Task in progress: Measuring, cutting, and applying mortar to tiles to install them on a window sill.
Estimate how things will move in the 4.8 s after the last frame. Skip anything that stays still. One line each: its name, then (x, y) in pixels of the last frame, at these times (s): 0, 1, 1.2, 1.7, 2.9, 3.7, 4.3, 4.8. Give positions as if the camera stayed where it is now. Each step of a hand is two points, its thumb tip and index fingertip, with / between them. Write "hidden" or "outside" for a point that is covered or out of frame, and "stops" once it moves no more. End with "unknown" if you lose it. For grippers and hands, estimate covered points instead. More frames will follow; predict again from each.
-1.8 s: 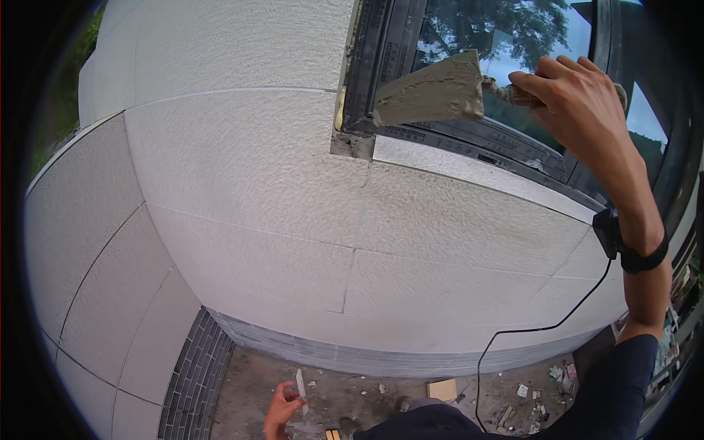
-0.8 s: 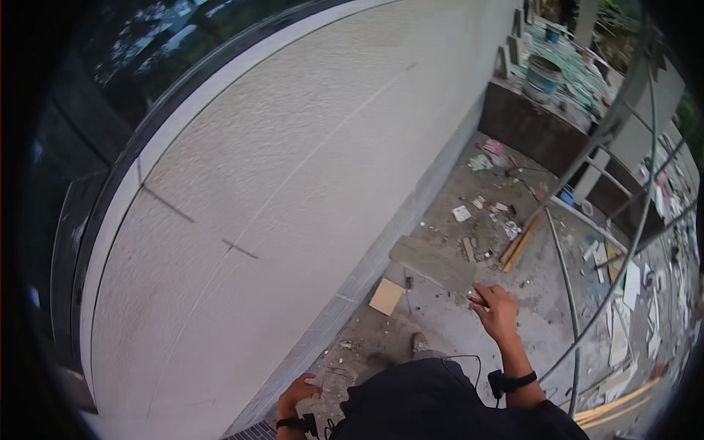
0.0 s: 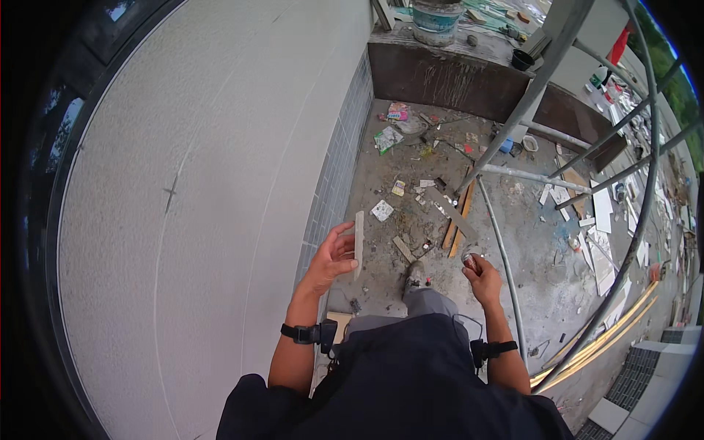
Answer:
mortar-covered trowel: (456, 222) outside outside outside hidden hidden hidden hidden
small rectangular tile piece: (359, 243) (406, 45) (415, 48) (518, 50) (593, 101) (632, 124) (645, 136) (642, 140)
left hand: (357, 264)/(352, 225) (404, 43)/(402, 45) (413, 46)/(411, 48) (513, 46)/(518, 54) (595, 102)/(594, 105) (635, 125)/(632, 127) (647, 136)/(645, 139) (642, 138)/(640, 139)
right hand: (466, 272)/(474, 257) (461, 5)/(459, 3) (452, 3)/outside (517, 56)/(522, 55) (614, 131)/(612, 135) (637, 175)/(636, 178) (651, 196)/(651, 199) (654, 183)/(654, 186)

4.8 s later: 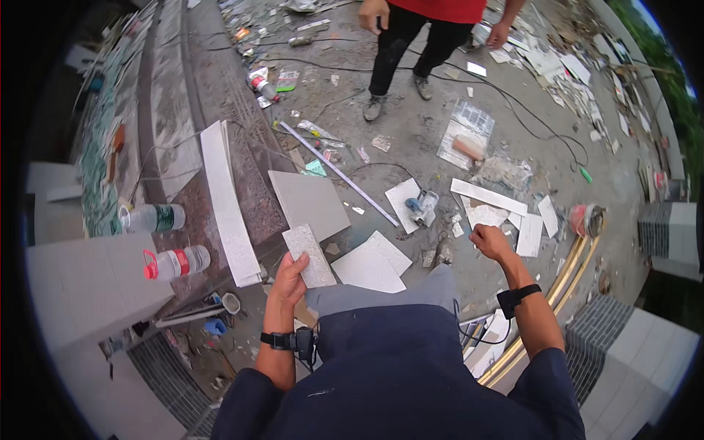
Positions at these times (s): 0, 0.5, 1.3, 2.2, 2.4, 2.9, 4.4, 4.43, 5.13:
small rectangular tile piece: (309, 256) (395, 324) (462, 394) (453, 379) (472, 381) (472, 375) (483, 330) (485, 326) (472, 310)
blue handheld electric tile cutter: (422, 207) (422, 207) (422, 207) (422, 207) (422, 207) (422, 207) (422, 207) (421, 208) (447, 212)
left hand: (307, 251)/(313, 240) (392, 328)/(381, 308) (452, 409)/(434, 410) (459, 408)/(444, 416) (483, 390)/(477, 392) (444, 393)/(436, 390) (482, 331)/(479, 330) (483, 328)/(480, 326) (473, 314)/(468, 312)
right hand: (474, 237)/(479, 239) (500, 211)/(503, 211) (467, 377)/(469, 370) (472, 370)/(479, 363) (479, 369)/(485, 361) (487, 365)/(493, 356) (411, 198)/(408, 192) (410, 197)/(407, 191) (450, 214)/(447, 204)

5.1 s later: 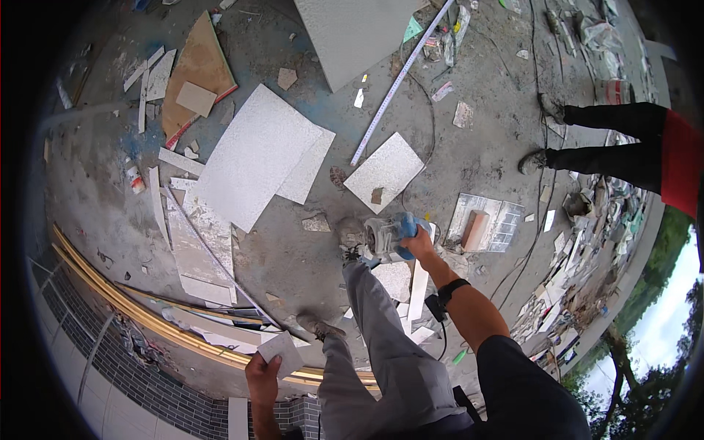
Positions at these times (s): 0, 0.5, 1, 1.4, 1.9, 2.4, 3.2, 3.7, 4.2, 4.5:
small rectangular tile piece: (280, 354) (291, 339) (289, 352) (303, 358) (302, 361) (302, 365) (304, 360) stops
blue handheld electric tile cutter: (394, 235) (376, 342) (292, 380) (289, 381) (283, 382) (284, 383) (284, 381) stops
left hand: (277, 360)/(274, 349) (287, 342)/(284, 337) (283, 352)/(283, 340) (297, 356)/(300, 346) (298, 359)/(299, 349) (299, 363)/(300, 355) (300, 359)/(301, 349) stops
right hand: (395, 243)/(403, 232) (408, 328)/(408, 309) (345, 368)/(339, 349) (337, 365)/(334, 350) (329, 365)/(330, 355) stops

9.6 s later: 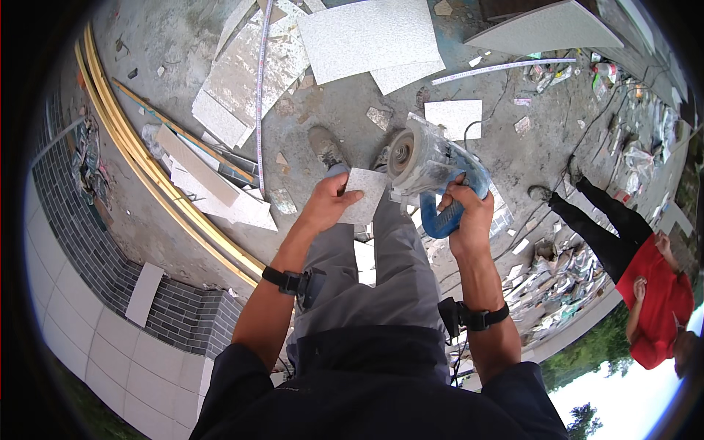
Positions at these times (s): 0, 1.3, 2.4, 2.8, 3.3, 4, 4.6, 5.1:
small rectangular tile piece: (363, 197) (361, 175) (363, 175) (363, 175) (366, 176) (356, 179) (329, 203) (326, 212)
blue handheld electric tile cutter: (438, 169) (425, 174) (427, 176) (428, 175) (429, 175) (451, 173) (451, 133) (443, 126)
left hand: (362, 196)/(364, 188) (371, 186)/(372, 177) (372, 189)/(373, 177) (372, 186)/(373, 175) (376, 187)/(376, 175) (351, 180)/(348, 173) (321, 202)/(315, 190) (320, 210)/(316, 202)

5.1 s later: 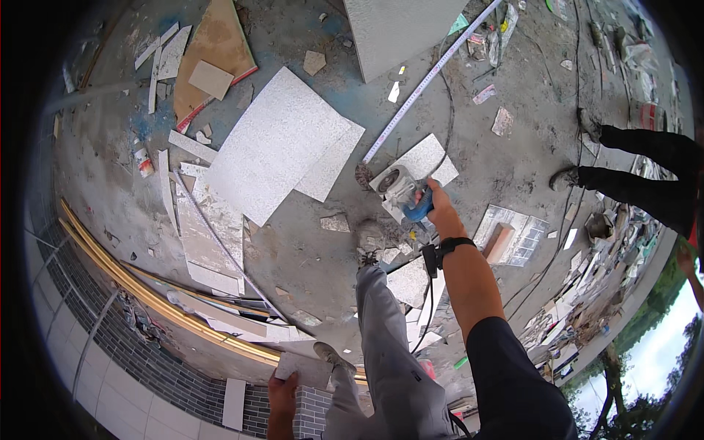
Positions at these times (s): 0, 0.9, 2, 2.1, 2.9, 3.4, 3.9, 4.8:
small rectangular tile piece: (301, 371) (195, 392) hidden hidden hidden hidden hidden hidden
blue handheld electric tile cutter: (405, 192) outside hidden hidden hidden hidden hidden hidden
left hand: (294, 374)/(291, 365) (193, 403)/(183, 371) unknown
right hand: (427, 178)/(423, 183) (227, 417)/(227, 402) unknown

